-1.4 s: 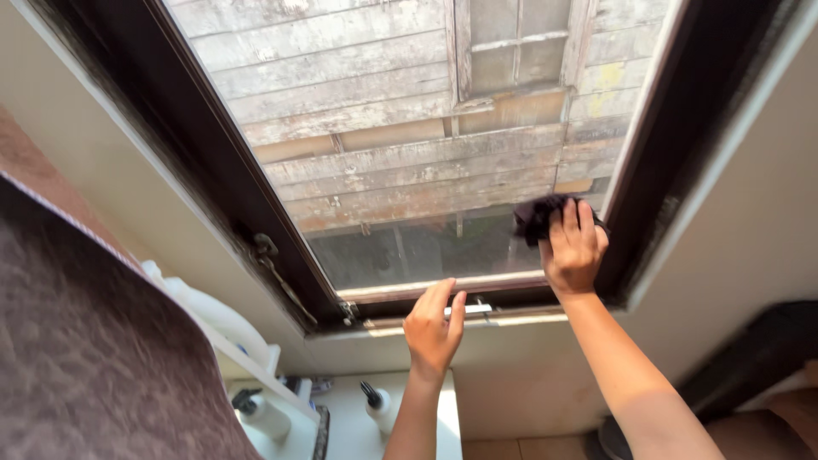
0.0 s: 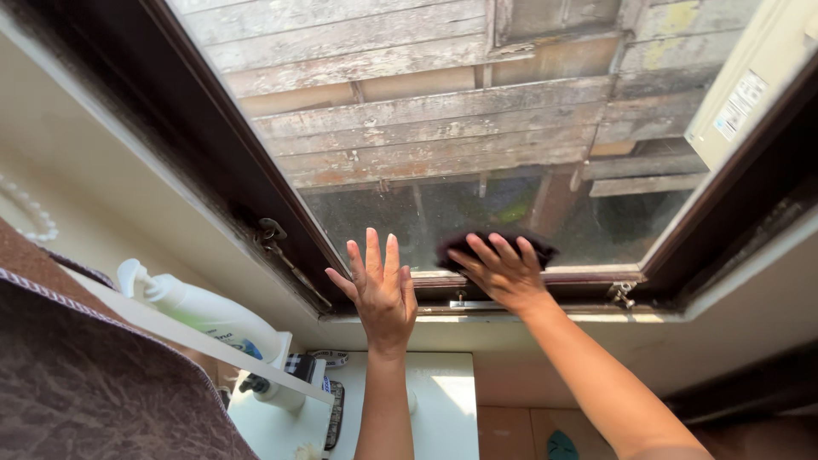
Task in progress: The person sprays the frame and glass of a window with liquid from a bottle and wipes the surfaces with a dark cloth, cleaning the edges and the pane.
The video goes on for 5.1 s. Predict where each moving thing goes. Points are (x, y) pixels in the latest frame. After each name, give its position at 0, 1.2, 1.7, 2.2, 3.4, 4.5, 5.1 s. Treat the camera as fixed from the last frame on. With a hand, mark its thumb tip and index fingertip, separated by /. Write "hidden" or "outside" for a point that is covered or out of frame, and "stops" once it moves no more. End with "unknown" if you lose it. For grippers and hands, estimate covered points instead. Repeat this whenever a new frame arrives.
dark cloth: (496, 252) (527, 165) (448, 262) (362, 208) (564, 281) (630, 73) (675, 95)
left hand: (405, 267)/(394, 239) (349, 281)/(331, 253) (344, 295)/(325, 267) (329, 300)/(297, 276) (463, 305)/(448, 271) (443, 197)/(424, 150) (349, 213)/(319, 171)
right hand: (463, 260)/(455, 243) (473, 184)/(500, 141) (422, 269)/(398, 258) (337, 218)/(310, 204) (534, 296)/(524, 291) (558, 78)/(634, 5) (611, 80)/(718, 23)

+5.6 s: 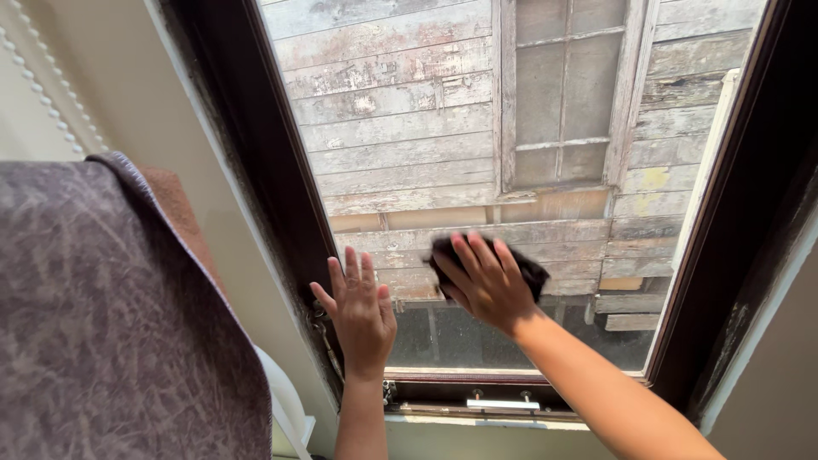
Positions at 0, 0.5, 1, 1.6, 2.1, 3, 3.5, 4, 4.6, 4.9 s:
dark cloth: (487, 268) (510, 164) (490, 265) (419, 159) (484, 244) (464, 303) (625, 232) (639, 55) (658, 104) (540, 22)
left hand: (381, 285)/(365, 254) (362, 277)/(344, 245) (358, 287)/(339, 256) (346, 266)/(327, 234) (347, 280)/(327, 251) (372, 326)/(354, 293) (474, 255)/(468, 217) (458, 144)/(451, 95) (415, 145)/(407, 90) (355, 137)/(340, 86)
right hand: (444, 279)/(441, 247) (464, 173)/(493, 126) (448, 282)/(441, 251) (375, 178)/(371, 132) (440, 268)/(428, 234) (429, 316)/(410, 293) (570, 243)/(594, 200) (575, 52)/outside (594, 109)/(650, 40) (481, 32)/outside

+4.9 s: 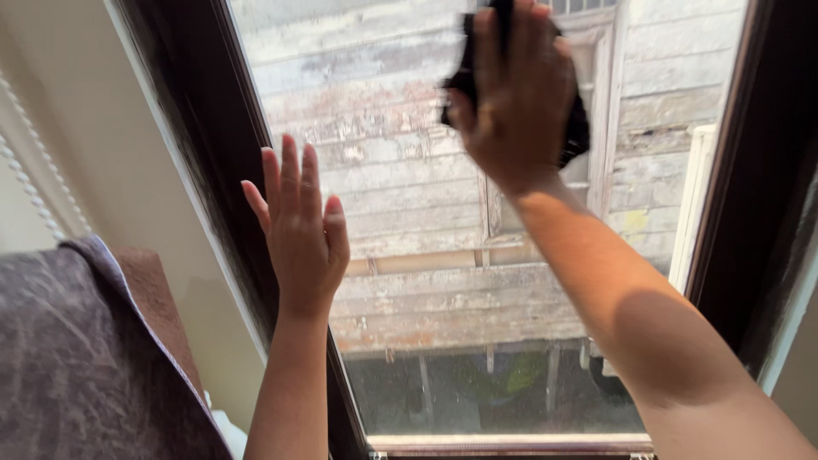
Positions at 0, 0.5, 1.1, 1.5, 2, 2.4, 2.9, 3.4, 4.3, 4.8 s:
dark cloth: (514, 84) (488, 206) (355, 184) (422, 238) (571, 235) (563, 259) (514, 244) (326, 192) (507, 42) (507, 145)
left hand: (331, 196)/(314, 147) (311, 220)/(290, 176) (278, 241)/(253, 195) (320, 277)/(295, 231) (440, 296)/(428, 254) (571, 313)/(564, 264) (547, 214)/(514, 214) (346, 166)/(293, 155) (552, 19)/outside (550, 146)/(536, 94)
right hand: (457, 92)/(498, 19) (426, 227)/(426, 174) (301, 206)/(291, 153) (368, 265)/(360, 217) (537, 249)/(537, 197) (591, 233)/(546, 209) outside/(738, 188) outside outside (769, 1)/outside

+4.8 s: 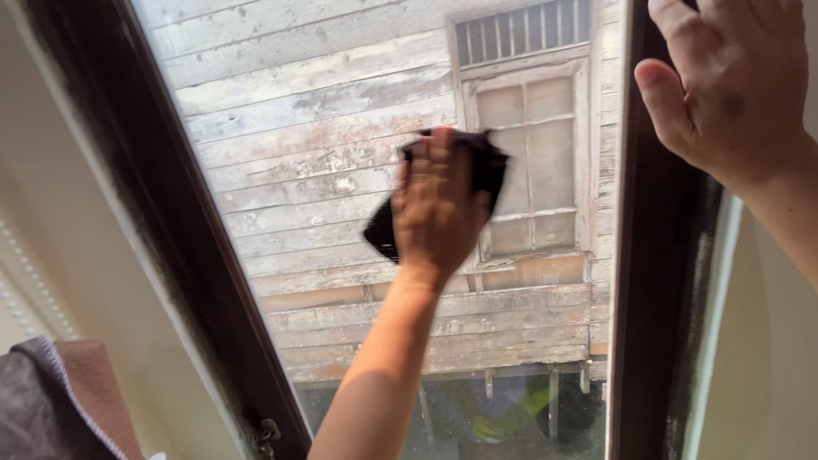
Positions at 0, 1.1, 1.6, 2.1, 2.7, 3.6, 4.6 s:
dark cloth: (438, 189) (339, 70) (402, 142) (248, 176) (358, 63) (532, 91) (220, 139)
left hand: (481, 188)/(461, 140) (382, 25)/(345, 11) (438, 138)/(415, 87) (268, 152)/(217, 129) (392, 31)/outside (576, 86)/(575, 26) (239, 117)/(190, 80)
right hand: (641, 70)/(664, 7) outside/(682, 25) (564, 33)/outside (568, 15)/(584, 8) outside outside (586, 8)/(602, 14)

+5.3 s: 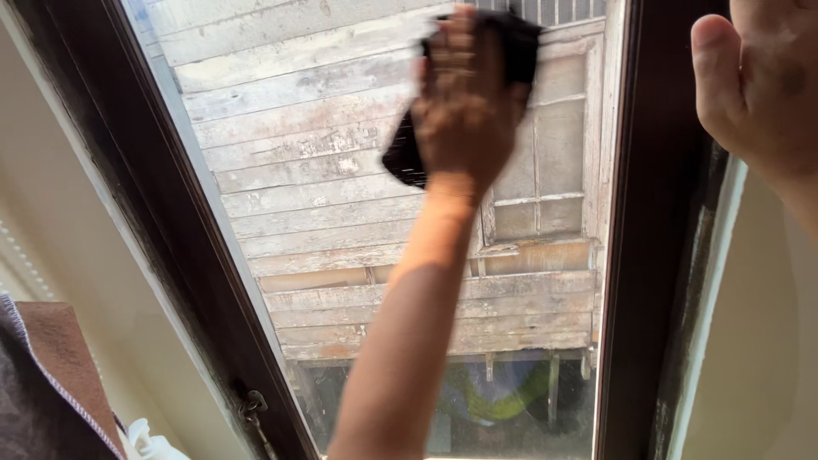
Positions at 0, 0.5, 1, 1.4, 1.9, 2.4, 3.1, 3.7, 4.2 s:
dark cloth: (463, 92) (454, 149) (245, 207) (322, 192) (504, 212) (395, 305) (427, 334) (396, 347) (368, 368)
left hand: (507, 84)/(475, 30) (504, 154)/(485, 101) (267, 189)/(227, 161) (355, 176)/(307, 146) (547, 207)/(525, 164) (429, 307)/(413, 268) (459, 330)/(428, 301) (422, 341)/(388, 314) (388, 355)/(347, 341)
right hand: (701, 36)/(718, 12) (650, 77)/(657, 19) (538, 109)/(550, 60) (584, 140)/(606, 86) (713, 225)/(707, 253) (557, 304)/(578, 242) (588, 348)/(605, 298) (572, 365)/(593, 317) (576, 385)/(593, 339)

